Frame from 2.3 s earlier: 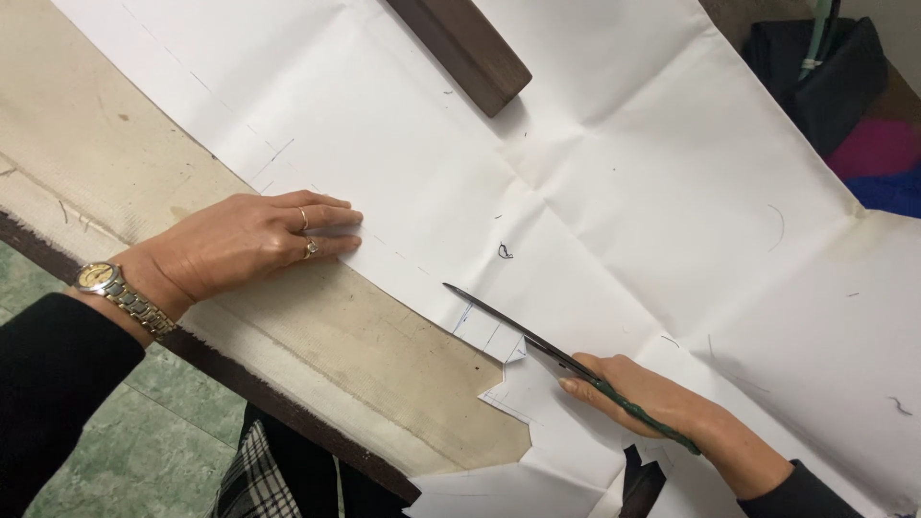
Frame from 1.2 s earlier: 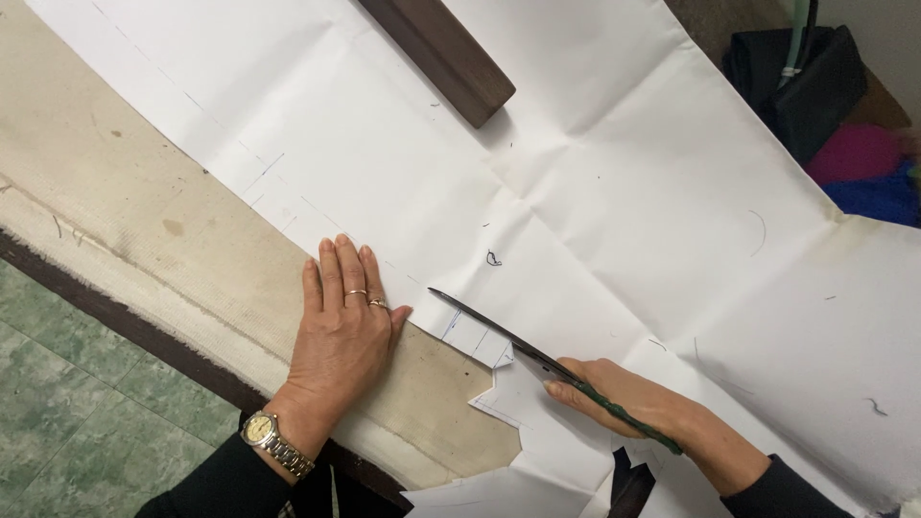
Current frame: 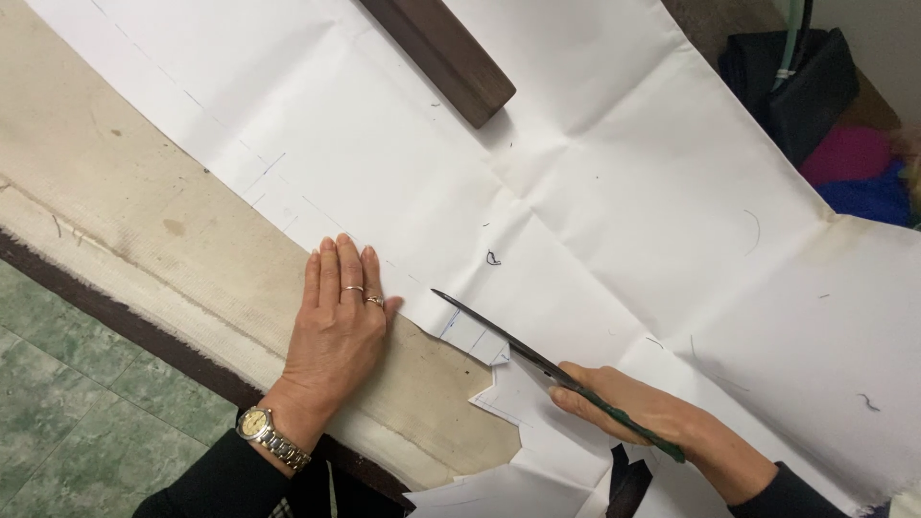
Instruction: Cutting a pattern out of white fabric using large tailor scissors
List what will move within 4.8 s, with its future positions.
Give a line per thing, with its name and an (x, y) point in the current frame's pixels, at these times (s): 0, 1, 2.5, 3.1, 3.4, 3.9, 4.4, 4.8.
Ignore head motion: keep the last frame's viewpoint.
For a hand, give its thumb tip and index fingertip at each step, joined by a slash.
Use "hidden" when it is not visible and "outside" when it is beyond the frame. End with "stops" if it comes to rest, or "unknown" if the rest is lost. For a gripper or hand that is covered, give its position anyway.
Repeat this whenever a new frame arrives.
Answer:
large tailor scissors with green handles: (555, 373) (535, 359) (519, 348) (515, 351) (502, 342) stops
left hand: (404, 297)/(370, 249) (394, 291)/(370, 251) (381, 288)/(367, 256) (346, 280)/(367, 256) (341, 277)/(362, 256) (332, 268)/(358, 255) (168, 198)/(244, 179) (181, 160)/(242, 158)
right hand: (552, 392)/(585, 408) (527, 374)/(560, 391) (509, 363)/(545, 378) (506, 368)/(537, 388) (490, 359)/(522, 380) stops

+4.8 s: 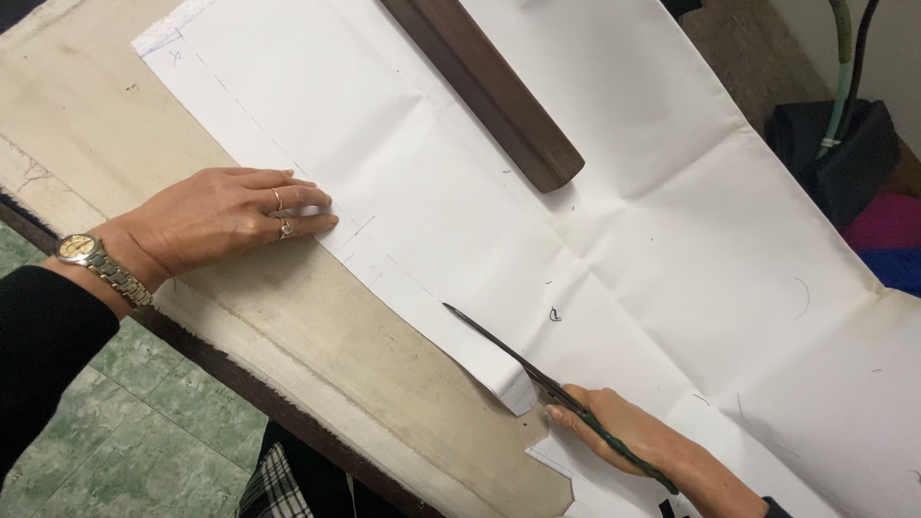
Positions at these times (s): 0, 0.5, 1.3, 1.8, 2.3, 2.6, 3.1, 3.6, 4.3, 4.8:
large tailor scissors with green handles: (557, 391) (558, 391) (559, 389) (551, 384) (554, 387) (552, 388) (541, 383) (534, 378) stops
left hand: (277, 214)/(333, 215) (279, 220)/(324, 221) (399, 287)/(379, 246) (402, 291)/(383, 248) stops
right hand: (551, 409)/(579, 430) (552, 406)/(576, 430) (554, 405)/(581, 426) (543, 401)/(570, 422) (544, 402)/(571, 425) (543, 403)/(574, 424) (535, 401)/(561, 423) (527, 397)/(554, 413) (523, 395)/(552, 418) (522, 396)/(550, 419)

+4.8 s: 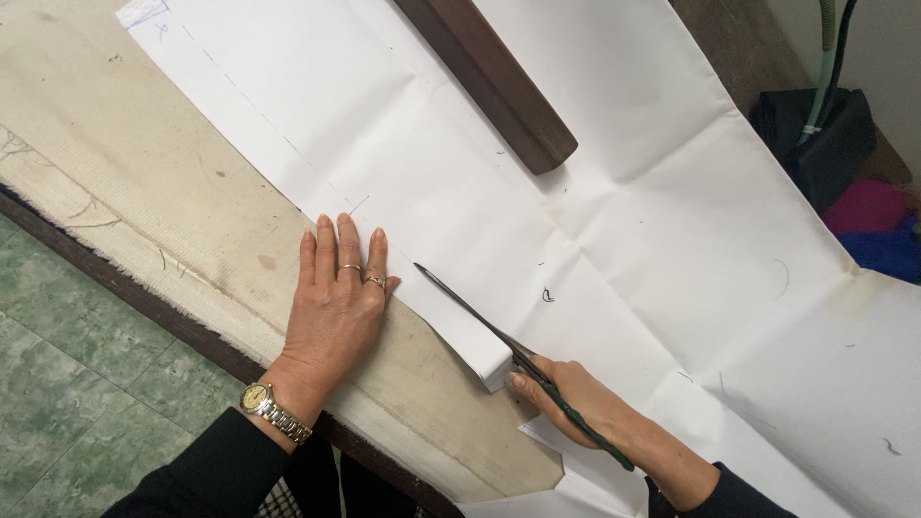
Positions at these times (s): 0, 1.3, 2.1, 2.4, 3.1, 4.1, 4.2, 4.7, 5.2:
large tailor scissors with green handles: (524, 363) (517, 359) (502, 341) (505, 340) (496, 336) (482, 329) (474, 323) (470, 323) (465, 321)
left hand: (398, 274)/(379, 233) (395, 272)/(379, 232) (336, 241)/(354, 228) (336, 243)/(355, 228) (334, 238)/(353, 228) (331, 238)/(355, 229) (334, 241)/(357, 231) (329, 239)/(352, 229) (323, 238)/(350, 228)
right hand: (515, 376)/(542, 398) (501, 371)/(529, 392) (496, 360)/(514, 381) (500, 359)/(520, 379) (497, 361)/(508, 375) (517, 370)/(506, 366) (510, 362)/(500, 360) (506, 365)/(486, 366) (488, 357)/(483, 360)

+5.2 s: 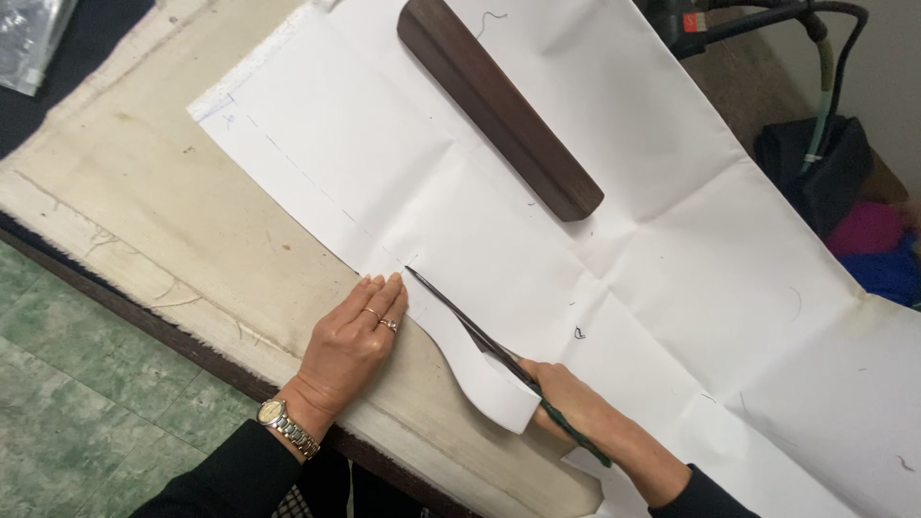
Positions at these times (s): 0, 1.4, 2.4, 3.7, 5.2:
large tailor scissors with green handles: (509, 363) (504, 362) (514, 361) (496, 345) (487, 336)
left hand: (382, 298)/(405, 288) (279, 199)/(319, 199) (280, 208)/(317, 195) (364, 253)/(337, 209) (365, 253)/(338, 208)
right hand: (534, 397)/(529, 399) (539, 395)/(492, 376) (558, 393)/(545, 393) (516, 373)/(503, 382) (498, 358)/(514, 360)

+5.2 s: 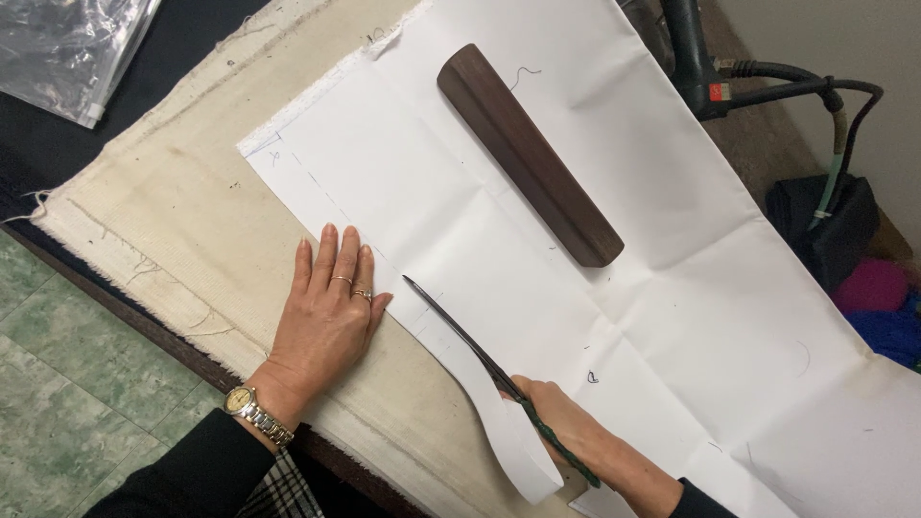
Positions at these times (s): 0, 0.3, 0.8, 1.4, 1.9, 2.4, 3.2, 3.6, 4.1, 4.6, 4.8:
large tailor scissors with green handles: (502, 378) (505, 380) (498, 373) (496, 375) (488, 366) (486, 368) (474, 355) stops
left hand: (390, 292)/(367, 247) (391, 294)/(368, 248) (390, 294)/(368, 248) (387, 289)/(368, 248) (372, 280)/(368, 251) (359, 270)/(365, 246) (343, 267)/(361, 247) (333, 253)/(350, 222) (316, 246)/(341, 220) (224, 153)/(271, 145) (227, 151)/(274, 150)
right hand: (512, 401)/(528, 405) (500, 391)/(528, 411) (484, 383)/(518, 407) (483, 386)/(512, 410) (472, 373)/(504, 399) (469, 377)/(504, 400) (460, 363)/(498, 388) stops

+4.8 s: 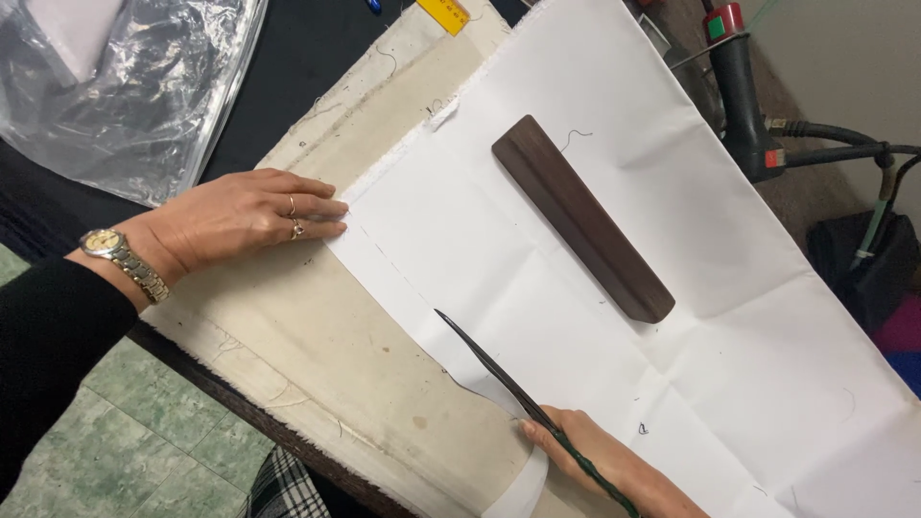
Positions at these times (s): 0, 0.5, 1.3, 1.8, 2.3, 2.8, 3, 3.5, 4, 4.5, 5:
large tailor scissors with green handles: (535, 411) (534, 411) (526, 407) (517, 395) (518, 396) (510, 388) (510, 387) (491, 375) stops
left hand: (297, 223)/(340, 220) (320, 249)/(340, 222) (396, 295)/(368, 230) (396, 294)/(368, 230) (395, 294)/(369, 230) (396, 295)/(369, 230) (395, 295)/(369, 229) (393, 296)/(368, 233) (392, 297)/(369, 232) (393, 296)/(369, 232) (385, 287)/(367, 232)
right hand: (523, 422)/(559, 443) (523, 421)/(557, 441) (515, 419)/(545, 436) (500, 404)/(536, 428) (503, 406)/(537, 428) (493, 396)/(529, 420) (492, 398)/(529, 420) (475, 386)/(509, 409) stops

